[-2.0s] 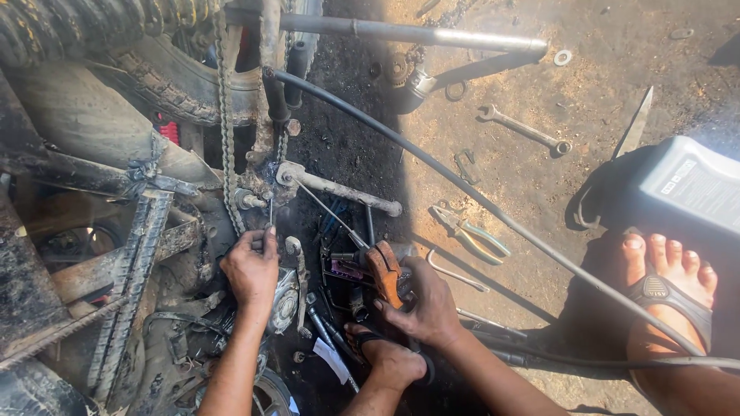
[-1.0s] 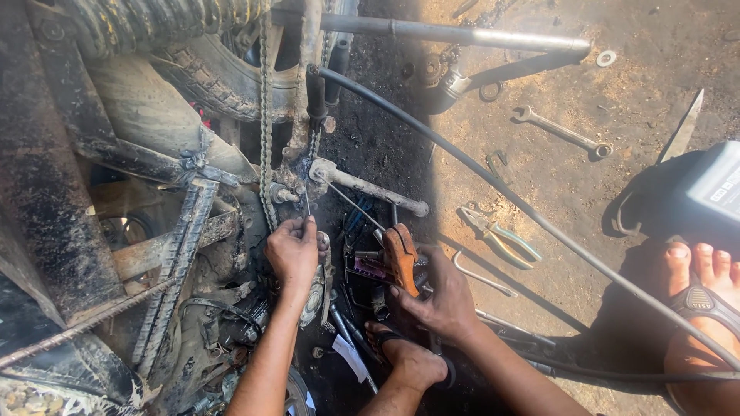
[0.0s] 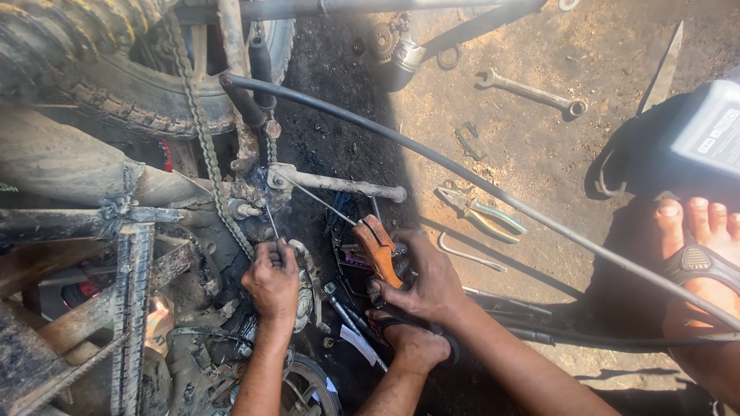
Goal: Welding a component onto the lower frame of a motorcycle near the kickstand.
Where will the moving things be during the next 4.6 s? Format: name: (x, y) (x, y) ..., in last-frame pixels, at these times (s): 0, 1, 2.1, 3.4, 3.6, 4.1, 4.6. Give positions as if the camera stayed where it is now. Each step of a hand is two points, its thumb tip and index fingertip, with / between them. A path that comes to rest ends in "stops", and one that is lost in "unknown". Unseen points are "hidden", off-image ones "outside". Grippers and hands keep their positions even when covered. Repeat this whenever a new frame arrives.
orange electrode holder with welding rod: (377, 248) (377, 246) (366, 259) (360, 261) stops
short thin metal rod: (273, 224) (263, 218) (342, 227) stops
left hand: (283, 242)/(281, 250) (271, 238)/(272, 245) (343, 259)/(354, 261) stops
right hand: (376, 287)/(395, 237) (376, 286)/(397, 232) (369, 292)/(385, 239) (366, 294)/(381, 243) (366, 293)/(382, 243) (365, 292)/(376, 243) (365, 291)/(375, 242)

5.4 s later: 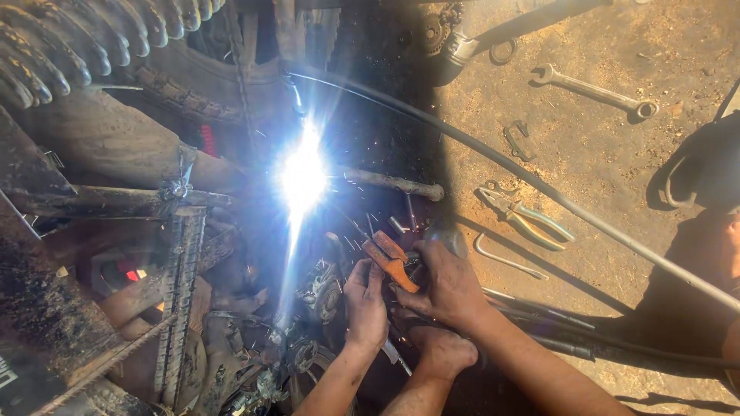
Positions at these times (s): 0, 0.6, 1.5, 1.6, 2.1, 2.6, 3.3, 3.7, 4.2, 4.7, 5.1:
left hand: (378, 260)/(389, 262) (378, 263)/(388, 263) (378, 265)/(388, 266) (377, 267)/(388, 270) (377, 269)/(386, 267) (378, 268)/(388, 270) (375, 268)/(386, 270) (375, 269)/(386, 272) stops

